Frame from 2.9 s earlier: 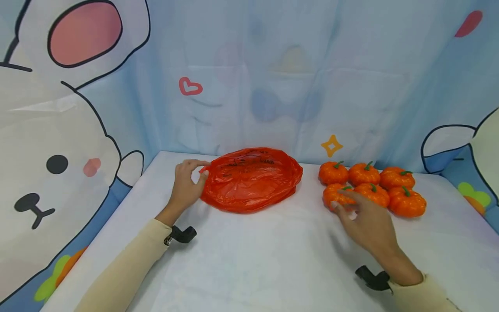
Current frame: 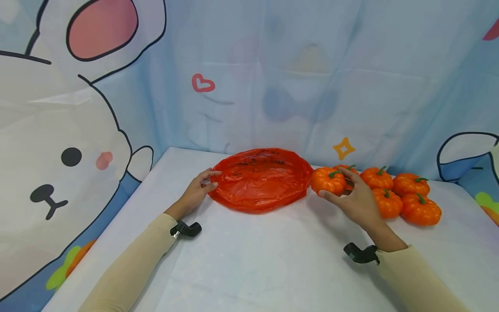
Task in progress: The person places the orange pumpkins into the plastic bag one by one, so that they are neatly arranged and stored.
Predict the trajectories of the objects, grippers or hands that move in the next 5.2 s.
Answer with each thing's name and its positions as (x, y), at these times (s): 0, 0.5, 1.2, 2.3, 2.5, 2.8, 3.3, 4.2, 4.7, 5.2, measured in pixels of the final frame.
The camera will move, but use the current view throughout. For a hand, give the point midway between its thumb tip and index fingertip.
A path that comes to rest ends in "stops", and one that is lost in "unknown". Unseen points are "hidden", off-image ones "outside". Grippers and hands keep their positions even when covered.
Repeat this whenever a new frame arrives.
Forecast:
small orange pumpkin: (328, 182) (294, 173) (247, 166) (241, 166) stops
small orange pumpkin: (387, 204) (387, 204) (387, 204) (387, 204) (387, 204) (387, 204) (387, 204) (381, 202) (382, 201) (376, 198)
right hand: (341, 179) (308, 170) (262, 165) (260, 162) (276, 169) (303, 189) (322, 191) (399, 201) (395, 204) (389, 198)

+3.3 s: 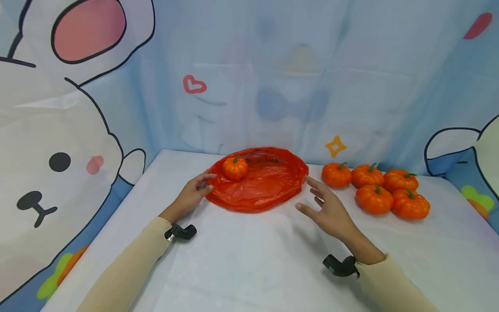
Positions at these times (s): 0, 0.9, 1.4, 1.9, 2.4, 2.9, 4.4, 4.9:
small orange pumpkin: (374, 199) (372, 198) (373, 197) (367, 194) (353, 190) (340, 191) (240, 187) (236, 186)
right hand: (315, 189) (389, 197) (386, 200) (380, 194) (367, 190) (353, 187) (256, 185) (252, 184)

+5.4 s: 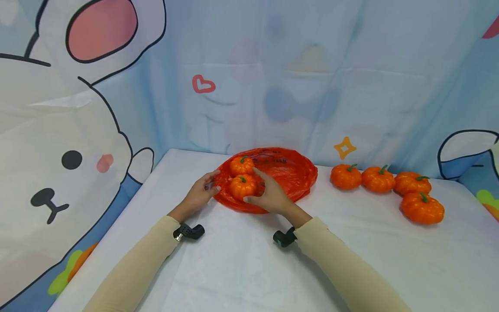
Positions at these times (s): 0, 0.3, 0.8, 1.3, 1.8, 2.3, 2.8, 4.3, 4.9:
small orange pumpkin: (345, 177) (345, 177) (345, 177) (345, 177) (344, 175) (344, 174) (342, 169) (279, 163) (268, 165)
right hand: (263, 182) (280, 179) (325, 159) (363, 164) (360, 171) (358, 172) (356, 166) (293, 161) (284, 162)

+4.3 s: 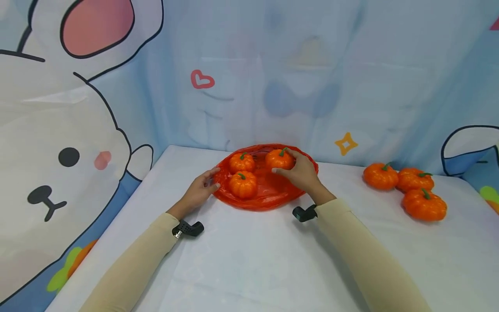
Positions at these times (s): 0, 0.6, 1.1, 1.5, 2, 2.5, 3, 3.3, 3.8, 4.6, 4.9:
small orange pumpkin: (279, 160) (268, 162) stops
small orange pumpkin: (424, 205) (424, 205) (424, 205) (424, 205) (424, 205) (420, 200) (424, 204) (424, 204) (415, 195) (396, 191) (390, 189)
right hand: (294, 158) (284, 159) (286, 157) (308, 172) (350, 193) (427, 184) (443, 201) (444, 202) (436, 194) (415, 188) (409, 186)

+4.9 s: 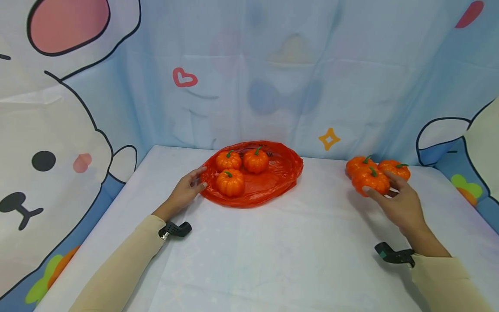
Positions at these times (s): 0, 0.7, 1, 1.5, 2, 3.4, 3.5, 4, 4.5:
small orange pumpkin: (370, 181) (360, 180) (355, 182) (347, 184) (343, 185) (299, 179) (292, 178) (265, 179) (260, 180)
right hand: (387, 178) (376, 178) (371, 179) (363, 181) (359, 182) (313, 175) (306, 175) (280, 175) (275, 177)

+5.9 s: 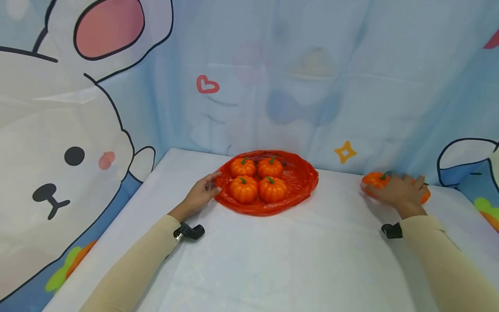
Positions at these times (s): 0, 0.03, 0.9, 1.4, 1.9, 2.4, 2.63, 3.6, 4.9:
small orange pumpkin: (376, 181) (375, 181) (376, 180) (375, 177) (381, 173) (374, 174) (367, 174) (345, 168) (302, 165)
right hand: (389, 182) (389, 183) (389, 183) (387, 179) (394, 172) (387, 171) (381, 172) (358, 165) (316, 164)

